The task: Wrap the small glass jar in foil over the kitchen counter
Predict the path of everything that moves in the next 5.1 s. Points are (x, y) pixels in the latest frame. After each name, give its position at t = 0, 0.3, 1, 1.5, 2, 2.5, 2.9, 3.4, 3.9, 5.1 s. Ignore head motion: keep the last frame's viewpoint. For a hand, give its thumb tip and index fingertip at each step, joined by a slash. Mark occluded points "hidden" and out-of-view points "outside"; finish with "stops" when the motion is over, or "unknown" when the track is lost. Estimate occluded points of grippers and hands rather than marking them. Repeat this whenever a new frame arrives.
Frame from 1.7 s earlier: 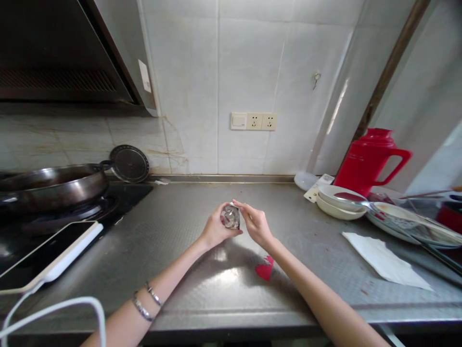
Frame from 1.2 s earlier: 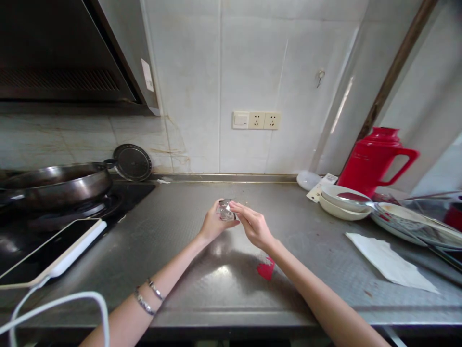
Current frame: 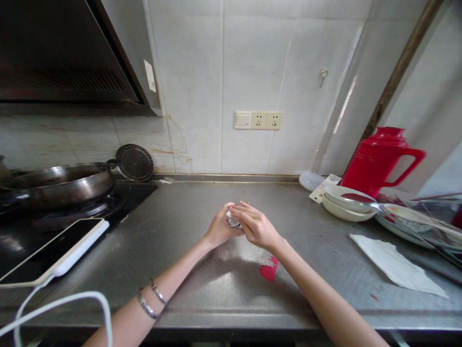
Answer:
small faceted glass jar: (233, 218) (233, 217) (231, 212) (232, 211) (231, 212) (232, 210) (228, 208) (235, 211) stops
small white wipe: (230, 213) (229, 214) (228, 215) (243, 199) (228, 211) (238, 201) (232, 205) (246, 196) (243, 203) (245, 206)
left hand: (246, 232)/(238, 206) (246, 231)/(236, 205) (245, 225)/(236, 210) (247, 223)/(237, 206) (245, 222)/(238, 211) (246, 219)/(236, 208) (242, 215)/(233, 206) (248, 224)/(239, 206) (247, 222)/(238, 201) (245, 229)/(229, 195)
right hand: (241, 221)/(227, 214) (242, 222)/(227, 216) (242, 222)/(227, 217) (253, 206)/(243, 201) (241, 220)/(227, 213) (247, 210)/(237, 203) (243, 216)/(231, 207) (254, 200)/(245, 196) (239, 213)/(234, 195) (246, 200)/(237, 203)

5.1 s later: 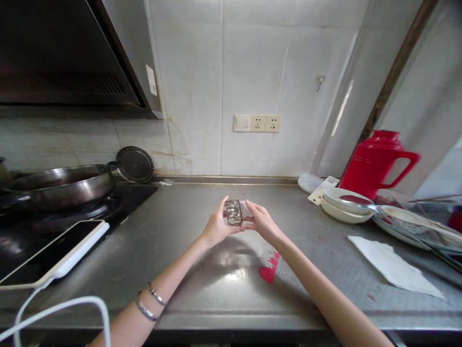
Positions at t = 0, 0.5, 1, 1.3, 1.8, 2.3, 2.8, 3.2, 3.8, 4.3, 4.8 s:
small faceted glass jar: (232, 213) (236, 217) (232, 213) (233, 213) (237, 222) (234, 220) (236, 218) (232, 215) (235, 214) (229, 211) (233, 217)
small white wipe: (245, 207) (242, 202) (236, 205) (246, 202) (234, 210) (230, 215) (236, 204) (230, 208) (239, 203) (233, 211) (231, 208)
left hand: (245, 230)/(229, 196) (247, 233)/(238, 207) (245, 225)/(235, 205) (246, 229)/(235, 204) (248, 238)/(241, 212) (245, 233)/(239, 209) (248, 231)/(240, 211) (243, 225)/(237, 211) (245, 226)/(239, 209) (240, 216)/(235, 210) (242, 228)/(237, 212)
right hand: (245, 202)/(236, 204) (247, 203)/(238, 203) (246, 212)/(234, 205) (254, 204)/(243, 197) (242, 217)/(230, 212) (241, 222)/(227, 218) (245, 207)/(234, 203) (242, 219)/(229, 210) (248, 207)/(238, 203) (244, 218)/(232, 211) (238, 215)/(227, 210)

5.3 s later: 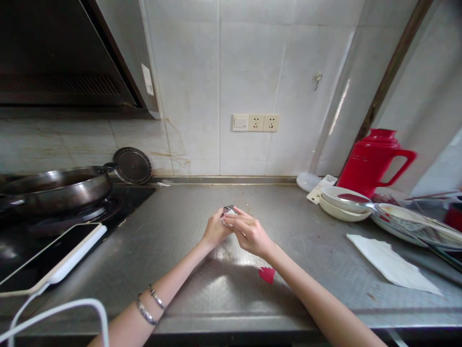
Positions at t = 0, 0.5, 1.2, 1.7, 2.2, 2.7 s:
small white wipe: (227, 217) (242, 200) hidden hidden (237, 203) (233, 205)
left hand: (235, 223)/(232, 218) (243, 225)/(235, 213) (246, 232)/(228, 198) (242, 231)/(232, 200) (241, 231)/(232, 203) (240, 227)/(227, 203)
right hand: (233, 228)/(220, 223) (250, 202)/(243, 199) (238, 213)/(236, 201) (241, 205)/(235, 202) (244, 210)/(234, 204) (240, 223)/(227, 215)

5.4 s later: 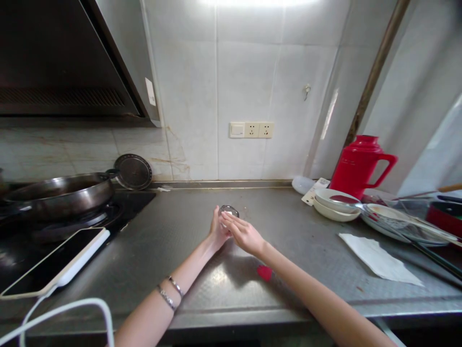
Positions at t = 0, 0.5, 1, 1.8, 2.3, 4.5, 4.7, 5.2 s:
small faceted glass jar: (229, 213) (230, 216) (229, 218) (230, 219) (230, 221) (226, 217) (227, 219) (233, 222)
small white wipe: (226, 215) (230, 220) (232, 220) (238, 212) hidden (234, 216) (238, 212) (233, 213)
left hand: (220, 204)/(230, 217) (220, 208)/(231, 221) (223, 211)/(232, 219) (222, 210)/(237, 220) (221, 206)/(240, 217) (223, 211)/(236, 217) (219, 208)/(238, 213) (225, 209)/(239, 218)
right hand: (233, 228)/(218, 221) (237, 239)/(225, 234) (239, 241)/(229, 234) (244, 219)/(234, 212) (240, 209)/(234, 216) (244, 229)/(231, 221) (243, 216)/(234, 212) (238, 208)/(232, 213)

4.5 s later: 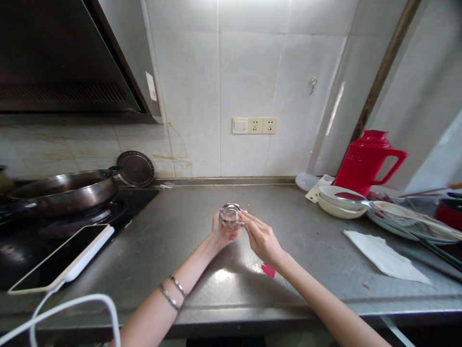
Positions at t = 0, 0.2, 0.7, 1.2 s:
right hand: (249, 227)/(236, 219) (248, 214)/(239, 210) (243, 206)/(236, 210) (237, 226)/(224, 219)

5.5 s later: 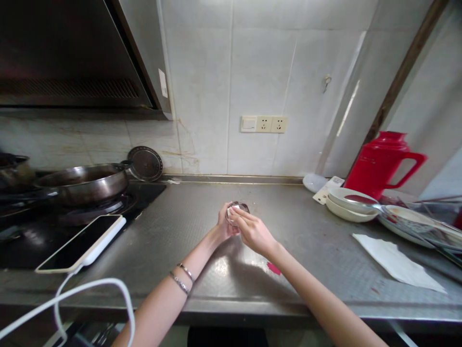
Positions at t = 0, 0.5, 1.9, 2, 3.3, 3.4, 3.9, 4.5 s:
small faceted glass jar: (238, 210) (232, 211) (237, 213) (236, 212) (242, 210) (241, 210) (245, 210) (247, 213)
small white wipe: (231, 211) (236, 206) (245, 209) (237, 217) (253, 198) (250, 200) hidden hidden
left hand: (231, 201)/(238, 215) (229, 200)/(238, 209) (232, 202)/(242, 212) (231, 202)/(240, 211) (248, 212)/(241, 199) (248, 216)/(237, 197) (250, 222)/(238, 196) (252, 226)/(239, 200)
right hand: (244, 222)/(229, 217) (245, 217)/(232, 211) (252, 223)/(236, 215) (247, 229)/(231, 221) (258, 190)/(255, 198) (255, 192)/(251, 199) (254, 197)/(253, 202) (251, 196)/(240, 204)

